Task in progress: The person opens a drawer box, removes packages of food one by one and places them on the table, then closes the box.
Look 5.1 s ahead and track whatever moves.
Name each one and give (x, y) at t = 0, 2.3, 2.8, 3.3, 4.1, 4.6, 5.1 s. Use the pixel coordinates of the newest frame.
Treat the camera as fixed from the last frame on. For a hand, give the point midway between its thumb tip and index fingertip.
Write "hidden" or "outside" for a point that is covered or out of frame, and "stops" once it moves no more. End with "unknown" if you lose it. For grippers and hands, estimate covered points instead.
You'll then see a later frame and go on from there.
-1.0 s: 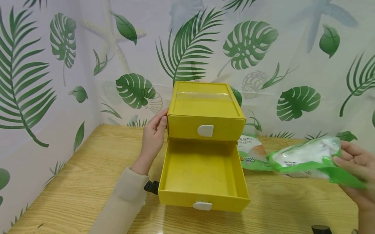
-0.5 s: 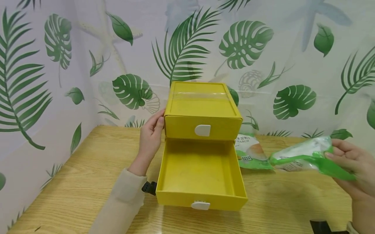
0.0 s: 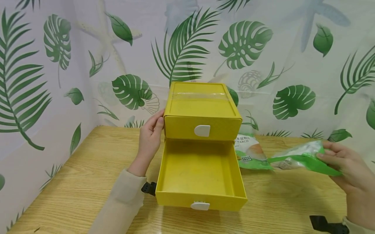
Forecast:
green and white sugar bag: (302, 159) hidden hidden (297, 172) (296, 173) (296, 171) (292, 167)

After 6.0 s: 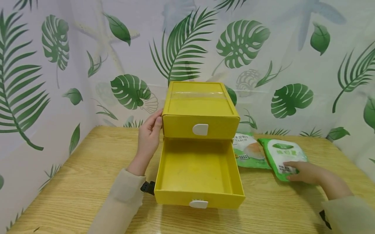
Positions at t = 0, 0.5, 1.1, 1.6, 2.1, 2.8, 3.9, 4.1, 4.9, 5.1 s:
green and white sugar bag: (285, 159) (280, 154) (277, 151) (277, 150) (281, 151) stops
right hand: (281, 166) (278, 162) (275, 159) (276, 154) (275, 134) (265, 128) (237, 148) (228, 158) (200, 201) (199, 206)

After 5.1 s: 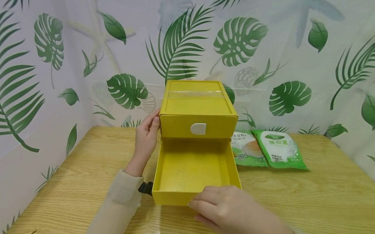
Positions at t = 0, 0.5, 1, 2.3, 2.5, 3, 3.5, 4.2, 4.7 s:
yellow drawer with white tab handle: (197, 174) (197, 174) (197, 173) (198, 164) (198, 162) (198, 160) (198, 159) (197, 157) (197, 156)
right hand: (196, 206) (194, 206) (196, 197) (198, 176) (199, 175) (199, 173) (198, 171) (198, 166) (198, 165)

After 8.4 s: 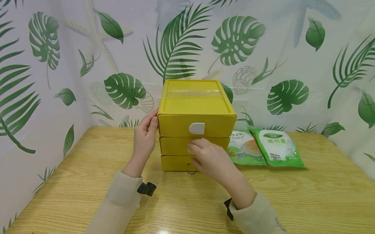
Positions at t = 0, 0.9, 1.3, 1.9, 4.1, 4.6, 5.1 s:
yellow drawer with black loop pull: (189, 164) (189, 164) (189, 164) (191, 163) (194, 173) (194, 175) (194, 179)
right hand: (195, 151) (196, 167) (199, 172) (199, 176) (199, 195) (202, 199) (202, 206)

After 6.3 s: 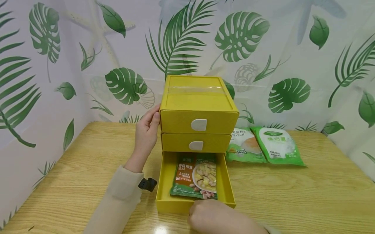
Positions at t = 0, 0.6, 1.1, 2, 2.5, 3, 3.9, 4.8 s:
green and orange soup mix packet: (195, 176) (195, 176) (195, 176) (195, 176) (195, 176) (195, 176) (194, 185) (184, 188)
right hand: (199, 224) outside outside outside (206, 209) (203, 195) (210, 196) (205, 195)

